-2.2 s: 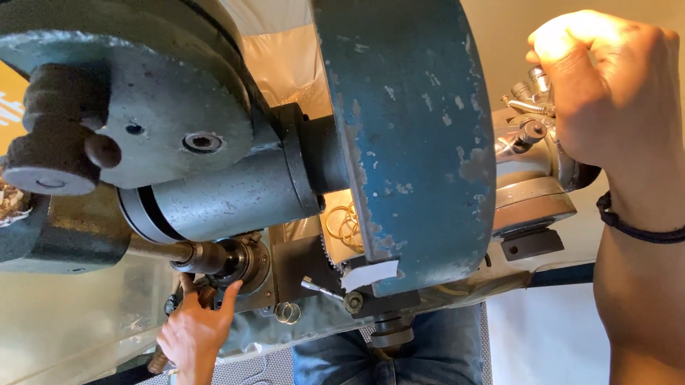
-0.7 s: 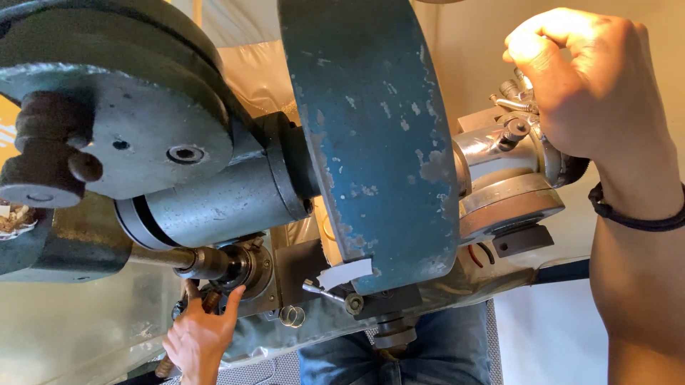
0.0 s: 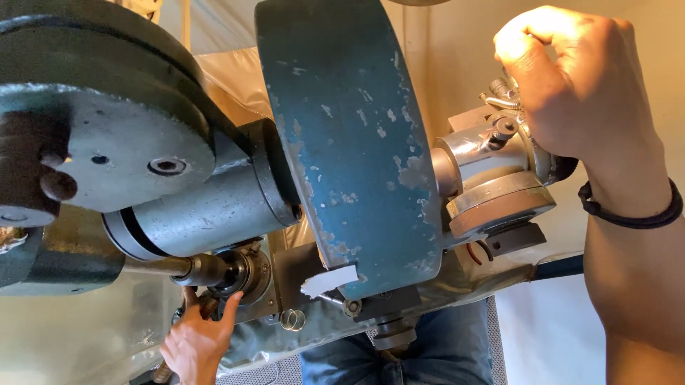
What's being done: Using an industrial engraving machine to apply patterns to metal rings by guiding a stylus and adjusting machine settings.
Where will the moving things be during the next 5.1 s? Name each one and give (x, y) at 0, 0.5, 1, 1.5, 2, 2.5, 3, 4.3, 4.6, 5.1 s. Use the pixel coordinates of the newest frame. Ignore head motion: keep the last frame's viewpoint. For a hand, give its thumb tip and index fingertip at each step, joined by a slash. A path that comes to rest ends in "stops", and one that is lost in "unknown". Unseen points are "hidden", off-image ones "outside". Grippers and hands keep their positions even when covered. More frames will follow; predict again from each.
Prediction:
threaded metal feed lever: (166, 367) (158, 356) (171, 371) (162, 366) (162, 354) (159, 357) (174, 373) (158, 352) (168, 366) (166, 369)
left hand: (237, 296)/(202, 320) (236, 299)/(198, 298) (239, 296)/(205, 324) (239, 298)/(189, 286) (238, 299)/(187, 280) (236, 296)/(205, 330) (240, 293)/(204, 317) (235, 298)/(202, 333) stops
right hand: (517, 53)/(553, 77) (524, 47)/(539, 76) (517, 54)/(552, 81) (516, 52)/(528, 78) (528, 44)/(524, 76) (513, 47)/(508, 57) (515, 56)/(508, 68) (536, 38)/(515, 62) (523, 48)/(506, 65) (524, 48)/(505, 62)

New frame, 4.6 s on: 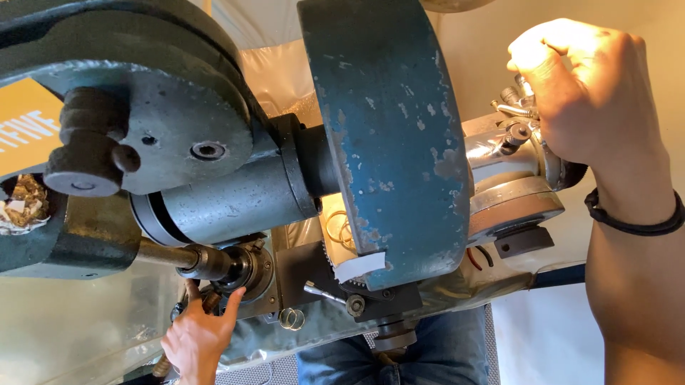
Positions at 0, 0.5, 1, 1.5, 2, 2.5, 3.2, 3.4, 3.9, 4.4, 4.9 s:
threaded metal feed lever: (167, 360) (165, 363) (166, 362) (160, 344) (151, 341) (149, 342) (150, 341) (150, 342) (157, 349) (169, 361) (171, 365)
chrome indexing lever: (529, 91) (525, 91) (527, 92) (531, 92) (542, 71) (539, 72) (539, 72) (539, 72) (541, 87) (540, 90) (536, 91)
round knurled knob: (574, 173) (574, 173) (574, 173) (574, 173) (574, 173) (572, 154) (577, 153) (572, 152) (576, 168) stops
left hand: (241, 294)/(207, 330) (242, 294)/(206, 329) (241, 294)/(206, 332) (239, 297)/(201, 333) (236, 299)/(194, 279) (236, 297)/(195, 277) (236, 294)/(196, 307) (236, 297)/(196, 276) (238, 291)/(202, 329) (243, 292)/(208, 314) (244, 293)/(209, 326)
right hand: (536, 59)/(519, 75) (538, 59)/(518, 72) (535, 60)/(523, 79) (539, 56)/(525, 80) (593, 47)/(546, 46) (606, 133)/(558, 125) (589, 125)/(603, 152) (593, 109)/(586, 132) (531, 23)/(584, 96) (527, 25)/(525, 78) (528, 41)/(574, 86)

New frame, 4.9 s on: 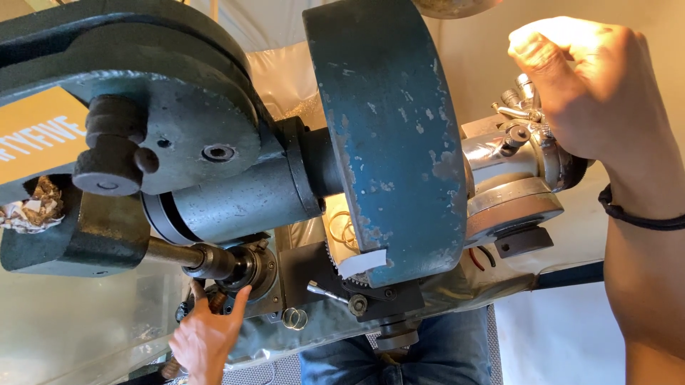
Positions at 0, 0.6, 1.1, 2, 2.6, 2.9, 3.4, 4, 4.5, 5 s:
threaded metal feed lever: (175, 363) (172, 360) (160, 347) (161, 347) (177, 364) (158, 343) (168, 354) (178, 365) (173, 361) (165, 355)
left hand: (247, 292)/(213, 325) (246, 292)/(213, 325) (242, 294)/(205, 328) (242, 294)/(205, 328) (247, 290)/(213, 313) (241, 294)/(204, 326) (245, 293)/(210, 327) (247, 291)/(199, 293) (246, 292)/(209, 306) (246, 294)/(211, 329)
right hand: (526, 45)/(571, 89) (532, 49)/(549, 89) (540, 34)/(528, 70) (545, 51)/(531, 75) (531, 47)/(521, 79) (552, 32)/(535, 83) (537, 52)/(524, 76) (536, 52)/(526, 81) (535, 46)/(525, 76) (545, 41)/(525, 67)

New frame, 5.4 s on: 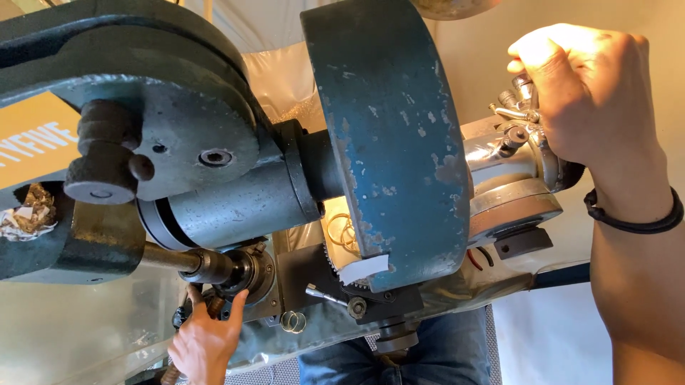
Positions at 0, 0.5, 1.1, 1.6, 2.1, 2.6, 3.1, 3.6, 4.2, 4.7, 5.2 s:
threaded metal feed lever: (173, 371) (157, 357) (177, 373) (159, 355) (174, 372) (159, 360) (176, 373) (171, 370) (160, 358) (176, 370) (155, 354)
left hand: (243, 296)/(210, 325) (240, 298)/(204, 334) (244, 294)/(204, 306) (240, 298)/(206, 332) (243, 295)/(206, 311) (241, 297)/(203, 320) (244, 296)/(200, 305) (242, 296)/(206, 315) (240, 298)/(205, 333) (244, 295)/(200, 303) (237, 296)/(205, 334)
right hand: (533, 48)/(521, 76) (552, 40)/(521, 64) (536, 47)/(518, 74) (541, 43)/(537, 83) (536, 50)/(522, 77) (549, 42)/(530, 70) (538, 49)/(516, 70) (539, 50)/(517, 70) (547, 46)/(529, 72) (535, 49)/(522, 77) (562, 51)/(532, 69)

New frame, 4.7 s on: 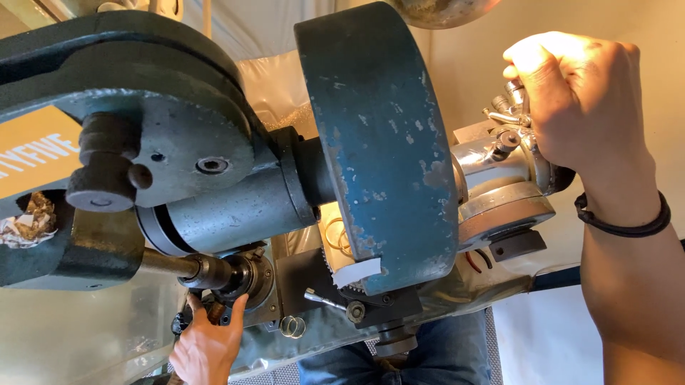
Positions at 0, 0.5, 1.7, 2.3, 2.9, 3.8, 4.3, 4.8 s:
threaded metal feed lever: (175, 376) (155, 360) (168, 374) (160, 367) (182, 365) (181, 366) (157, 363) (174, 373)
left hand: (244, 300)/(200, 309) (237, 302)/(204, 340) (242, 301)/(208, 328) (242, 303)/(208, 340) (244, 296)/(186, 296) (245, 298)/(188, 298) (238, 303)/(203, 340) (244, 300)/(205, 322)
right hand: (529, 56)/(517, 83) (555, 58)/(527, 75) (531, 63)/(544, 97) (541, 59)/(524, 79) (532, 60)/(549, 98) (535, 60)/(516, 81) (544, 52)/(522, 79) (530, 58)/(506, 64)

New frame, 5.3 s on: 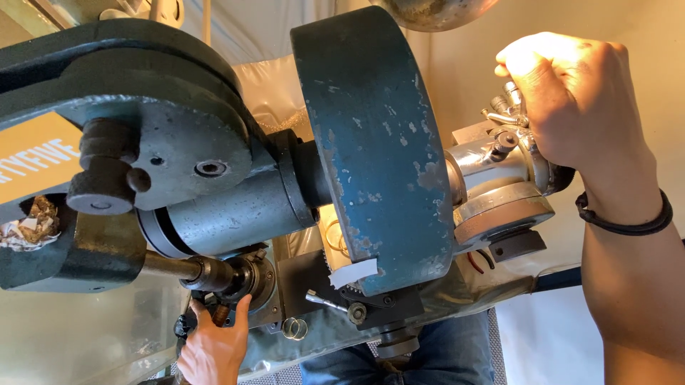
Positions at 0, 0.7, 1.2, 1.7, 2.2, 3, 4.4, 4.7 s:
threaded metal feed lever: (184, 371) (180, 374) (169, 372) (180, 374) (163, 370) (183, 373) (147, 357) (147, 357)
chrome indexing lever: (521, 102) (523, 102) (523, 102) (524, 102) (523, 101) (524, 103) (521, 78) (521, 78)
round knurled knob: (561, 178) (561, 178) (561, 178) (561, 178) (561, 178) (561, 178) (556, 161) (557, 153)
left hand: (247, 298)/(190, 302) (246, 302)/(192, 298) (244, 305)/(213, 342) (245, 301)/(197, 301) (242, 305)/(212, 341) (245, 301)/(193, 299) unknown
right hand: (526, 66)/(512, 84) (529, 62)/(511, 83) (532, 59)/(514, 80) (529, 58)/(509, 79) (535, 59)/(512, 77) (524, 58)/(511, 82) (582, 110)/(535, 118) (563, 120)/(584, 140)

